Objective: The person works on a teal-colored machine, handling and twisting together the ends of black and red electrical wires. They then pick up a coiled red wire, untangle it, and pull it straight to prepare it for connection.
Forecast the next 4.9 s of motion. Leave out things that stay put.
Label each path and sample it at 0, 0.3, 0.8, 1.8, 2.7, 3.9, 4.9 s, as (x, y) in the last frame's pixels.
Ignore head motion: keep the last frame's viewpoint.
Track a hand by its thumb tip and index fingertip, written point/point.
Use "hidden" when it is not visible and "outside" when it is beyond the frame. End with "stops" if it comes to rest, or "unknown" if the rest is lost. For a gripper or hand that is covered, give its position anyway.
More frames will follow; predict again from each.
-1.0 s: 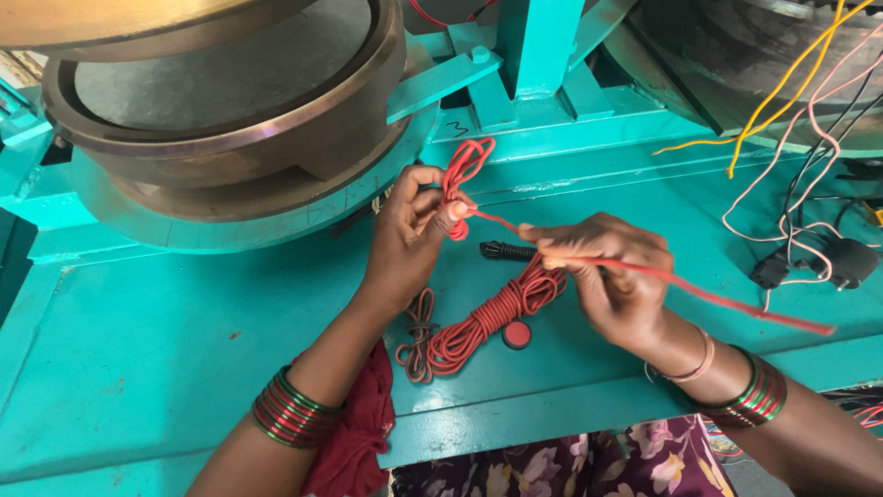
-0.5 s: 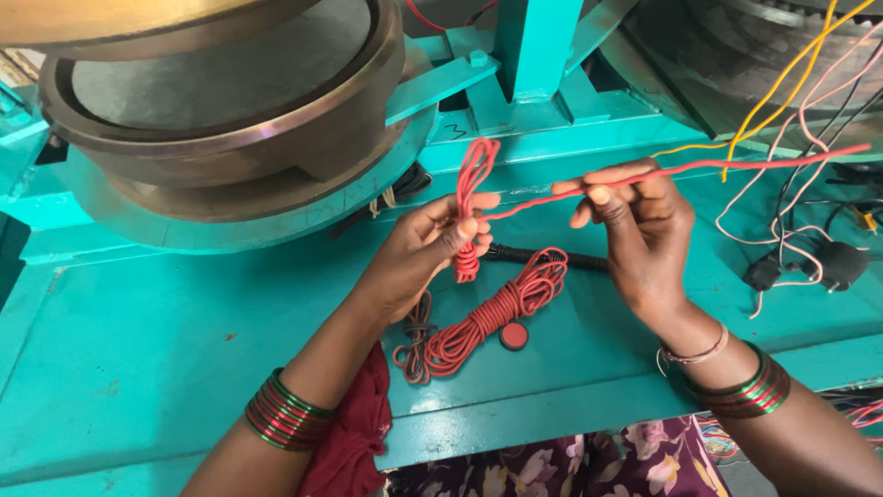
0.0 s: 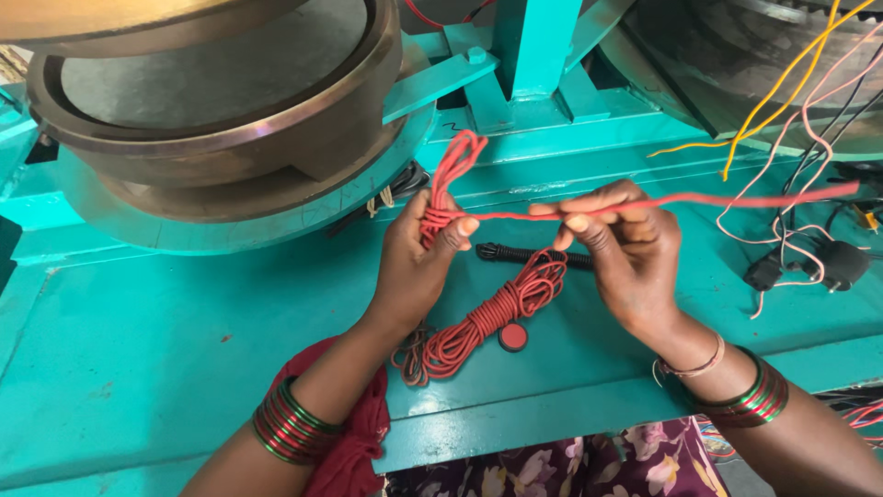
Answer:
small red wire bundle with loose tail: (443, 207) (441, 205) (495, 236) (486, 239) (470, 222) (421, 188) (481, 234)
left hand: (474, 221)/(460, 216) (469, 216)/(459, 206) (488, 240)/(501, 229) (479, 233)/(496, 225) (478, 224)/(479, 217) (425, 186)/(431, 179) (489, 234)/(495, 229)
right hand: (571, 217)/(569, 212) (564, 218)/(561, 213) (564, 206)/(545, 205) (568, 202)/(558, 202) (560, 220)/(552, 219) (589, 202)/(540, 202) (636, 155)/(611, 146)

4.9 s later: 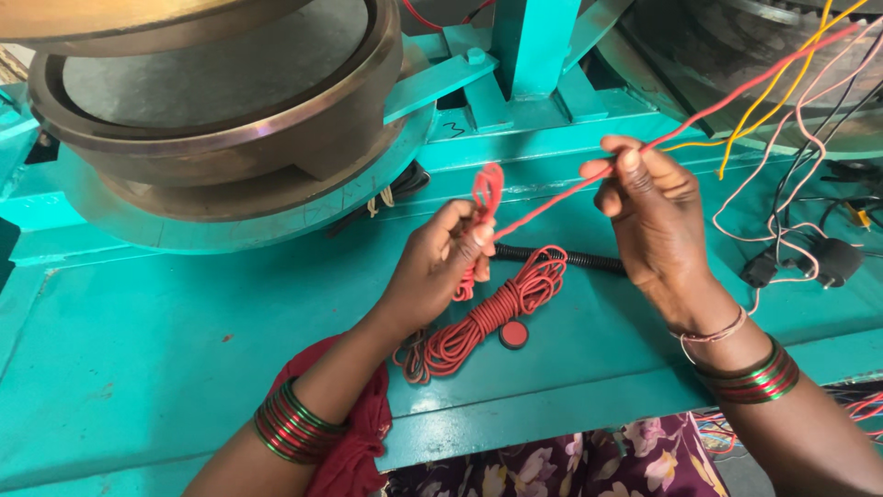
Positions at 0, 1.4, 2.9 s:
left hand: (487, 231)/(493, 228) (480, 228)/(481, 219) (465, 223)/(501, 231)
right hand: (632, 154)/(608, 145) (682, 138)/(655, 109) (516, 245)/(516, 230)

